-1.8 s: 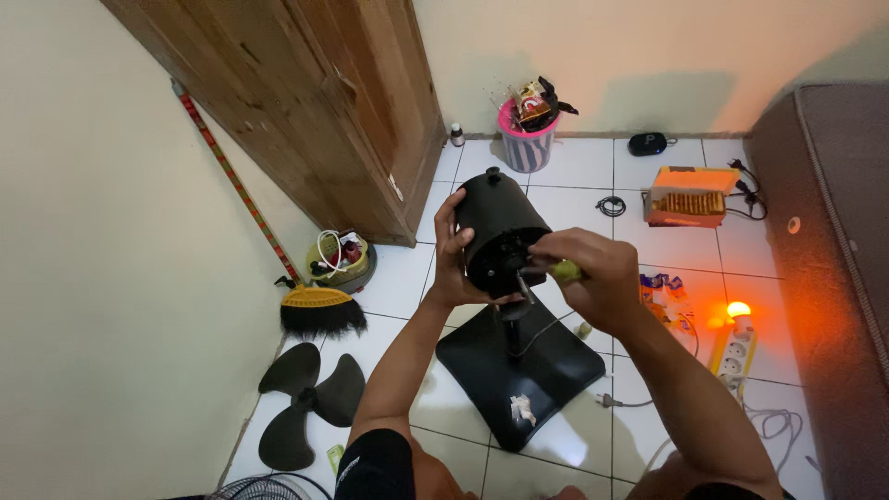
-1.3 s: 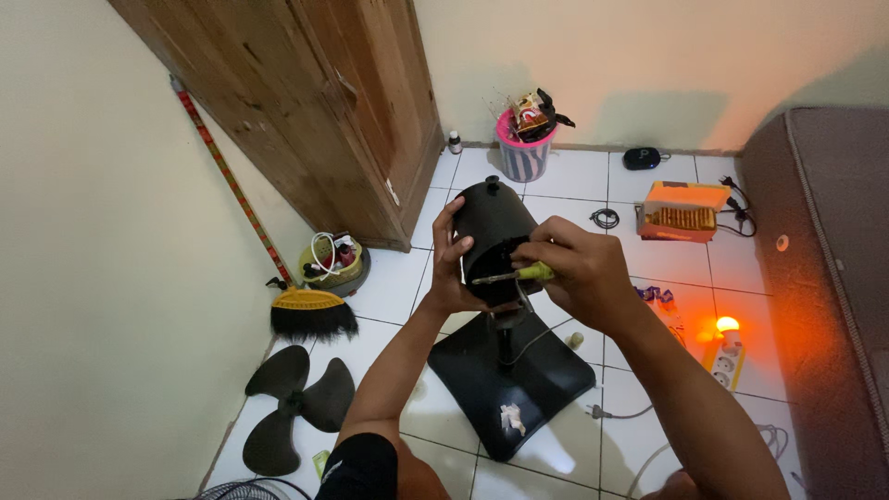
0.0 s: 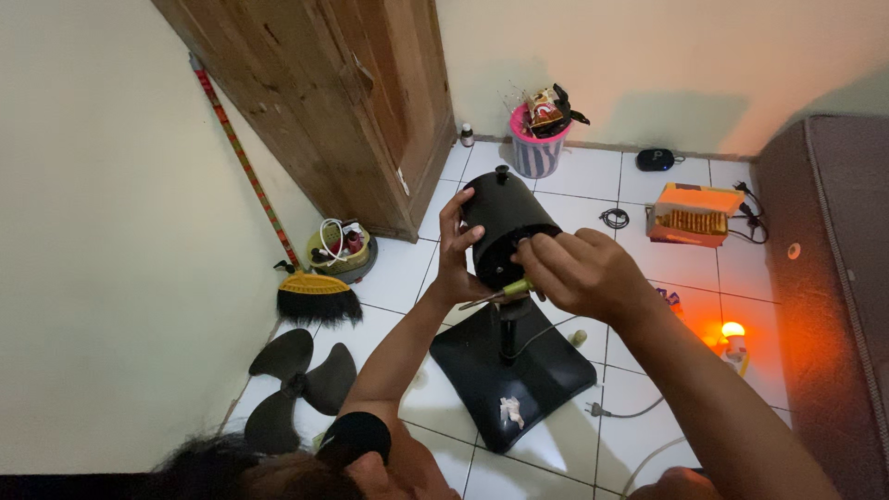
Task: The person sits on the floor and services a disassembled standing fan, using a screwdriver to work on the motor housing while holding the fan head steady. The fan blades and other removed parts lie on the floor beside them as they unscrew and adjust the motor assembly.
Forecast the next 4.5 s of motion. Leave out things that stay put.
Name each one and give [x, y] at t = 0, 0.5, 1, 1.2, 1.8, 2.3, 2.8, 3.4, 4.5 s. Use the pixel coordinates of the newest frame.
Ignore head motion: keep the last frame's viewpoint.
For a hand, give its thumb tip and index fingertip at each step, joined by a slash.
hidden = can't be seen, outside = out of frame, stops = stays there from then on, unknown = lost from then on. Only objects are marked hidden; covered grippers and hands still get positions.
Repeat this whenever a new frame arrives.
green-handled screwdriver: [511, 290] [580, 286] [559, 291] [558, 291] [553, 304] [550, 311] [555, 298] [562, 306] [564, 297]
right hand: [529, 255]/[531, 245] [597, 322]/[600, 277] [590, 342]/[582, 303] [589, 343]/[581, 300] [574, 341]/[564, 322] [563, 341]/[558, 326] [582, 344]/[573, 312] [583, 360]/[604, 327] [580, 344]/[601, 313]

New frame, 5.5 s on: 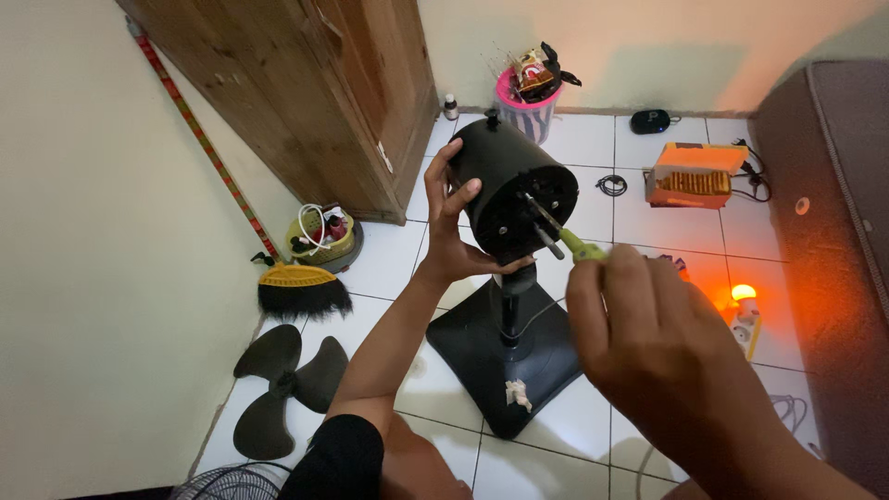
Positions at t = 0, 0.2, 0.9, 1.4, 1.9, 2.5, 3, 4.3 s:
right hand: [610, 301]/[615, 260] [597, 302]/[620, 263] [603, 292]/[628, 268] [591, 289]/[628, 244] [604, 283]/[649, 251] [624, 294]/[634, 255] [609, 299]/[644, 271] [598, 283]/[638, 265]

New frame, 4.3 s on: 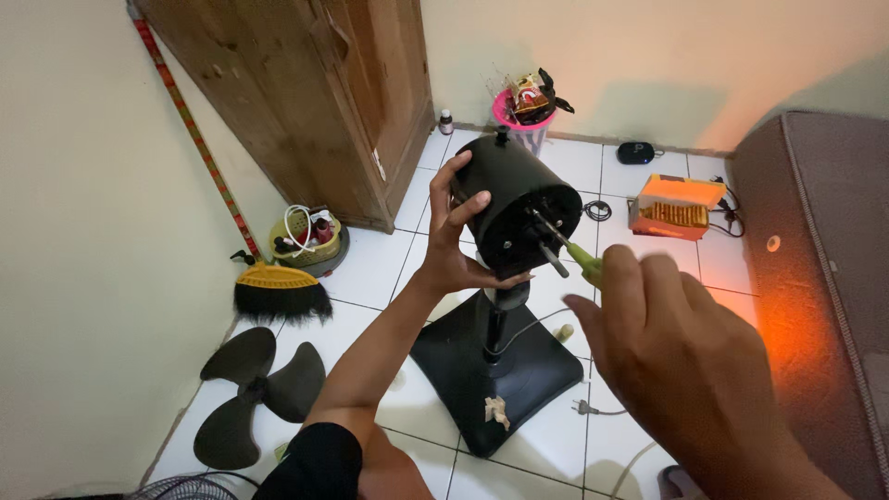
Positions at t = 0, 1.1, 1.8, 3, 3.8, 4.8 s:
green-handled screwdriver: [581, 257] [577, 255] [567, 260] [586, 257] [567, 264] [561, 263]
right hand: [587, 305]/[628, 291] [610, 299]/[614, 269] [581, 323]/[618, 285] [615, 316]/[652, 301] [589, 316]/[611, 282] [585, 306]/[600, 284]

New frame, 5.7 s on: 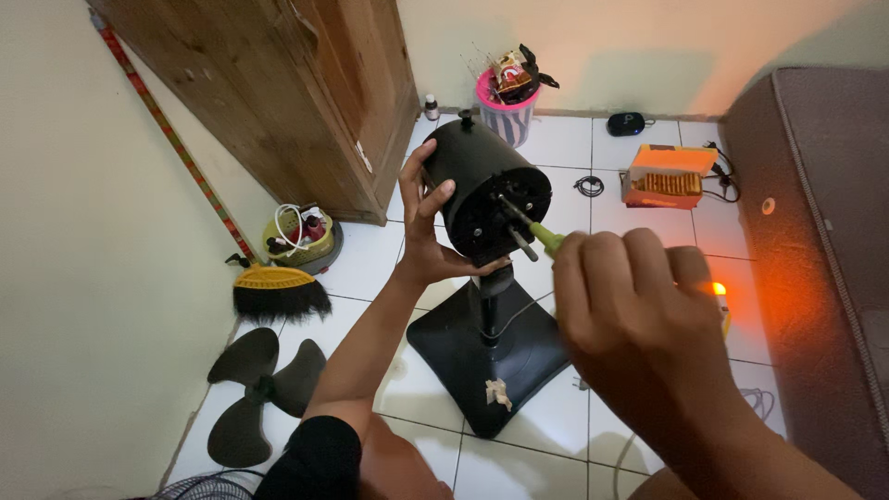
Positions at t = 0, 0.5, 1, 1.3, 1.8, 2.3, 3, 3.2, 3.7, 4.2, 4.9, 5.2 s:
green-handled screwdriver: [545, 236] [548, 243] [529, 246] [526, 249] [525, 249] [515, 280] [516, 284] [517, 288] [506, 297] [516, 290] [514, 286] [511, 275]
left hand: [510, 257]/[454, 187] [510, 261]/[451, 186] [498, 256]/[445, 186] [497, 257]/[443, 187] [496, 256]/[446, 186] [495, 252]/[448, 186] [483, 249]/[448, 192] [483, 251]/[448, 193] [489, 251]/[452, 193] stops
right hand: [577, 274]/[597, 260] [568, 282]/[591, 253] [551, 297]/[571, 262] [564, 282]/[568, 272] [553, 307]/[562, 274] [545, 326]/[539, 294] [545, 330]/[541, 304] [536, 327]/[535, 310] [513, 321]/[532, 338] [534, 346]/[534, 309] [530, 334]/[536, 296] [537, 338]/[541, 288]

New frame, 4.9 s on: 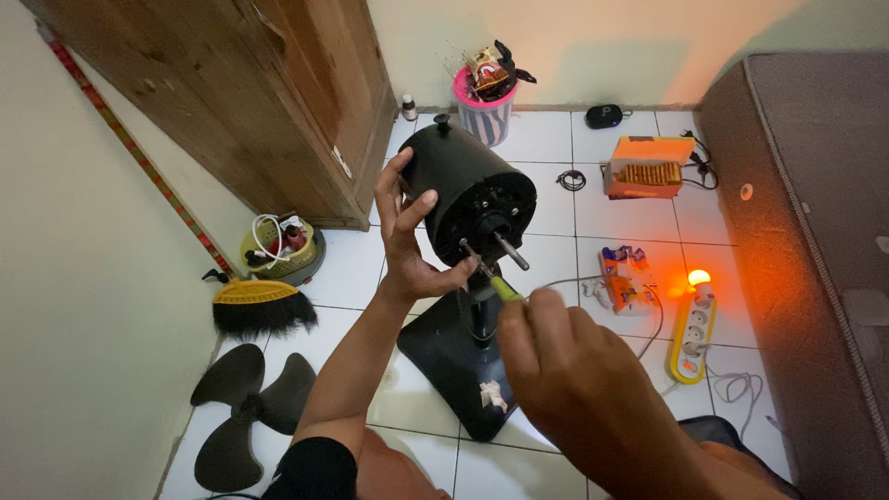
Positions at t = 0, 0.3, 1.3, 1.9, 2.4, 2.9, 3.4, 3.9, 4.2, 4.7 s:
green-handled screwdriver: [504, 290] [500, 279] [509, 288] [505, 281] [506, 284] [508, 282] [508, 284] [518, 287] [594, 268] [579, 256]
left hand: [477, 251]/[435, 196] [476, 250]/[435, 195] [476, 247]/[433, 192] [477, 247]/[436, 193] [479, 247]/[436, 192] [480, 247]/[437, 191] [484, 248]/[438, 192] [497, 277]/[438, 194] [501, 272]/[440, 190] [492, 254]/[438, 188]
right hand: [523, 339]/[527, 300] [530, 342]/[531, 291] [524, 323]/[555, 308] [537, 326]/[541, 302] [542, 315]/[544, 303] [538, 323]/[542, 303] [529, 328]/[543, 306] [523, 326]/[550, 323] [602, 303]/[621, 282] [594, 288]/[608, 259]

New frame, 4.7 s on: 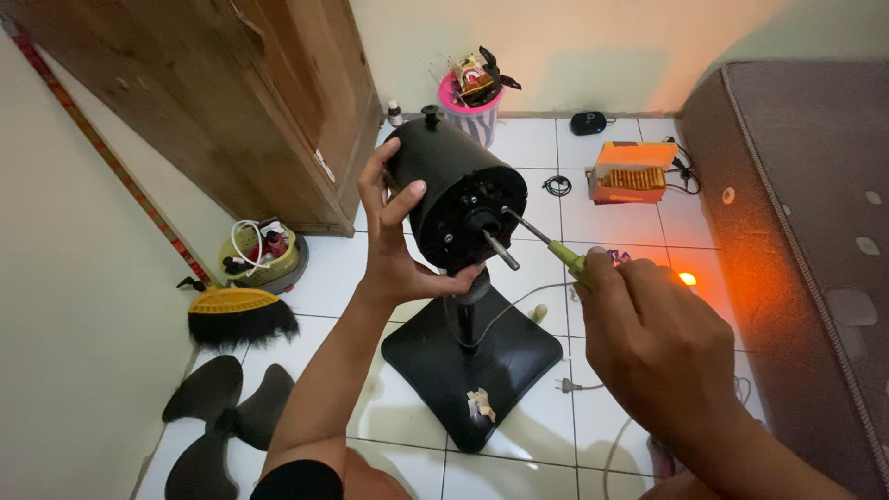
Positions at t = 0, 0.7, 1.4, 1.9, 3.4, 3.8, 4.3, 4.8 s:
green-handled screwdriver: [567, 257] [543, 265] [547, 248] [549, 248] [549, 247] [569, 258] [509, 277] [515, 277]
left hand: [479, 258]/[422, 187] [475, 258]/[416, 188] [477, 256]/[416, 190] [476, 256]/[418, 190] [405, 213]/[441, 166] [386, 246]/[374, 126] [494, 282]/[448, 182] [499, 262]/[454, 182]
right hand: [583, 290]/[597, 260] [566, 298]/[564, 277] [575, 290]/[582, 257] [583, 280]/[603, 274] [564, 283]/[572, 273] [563, 304]/[591, 284] [541, 322]/[534, 290] [545, 321]/[535, 290]

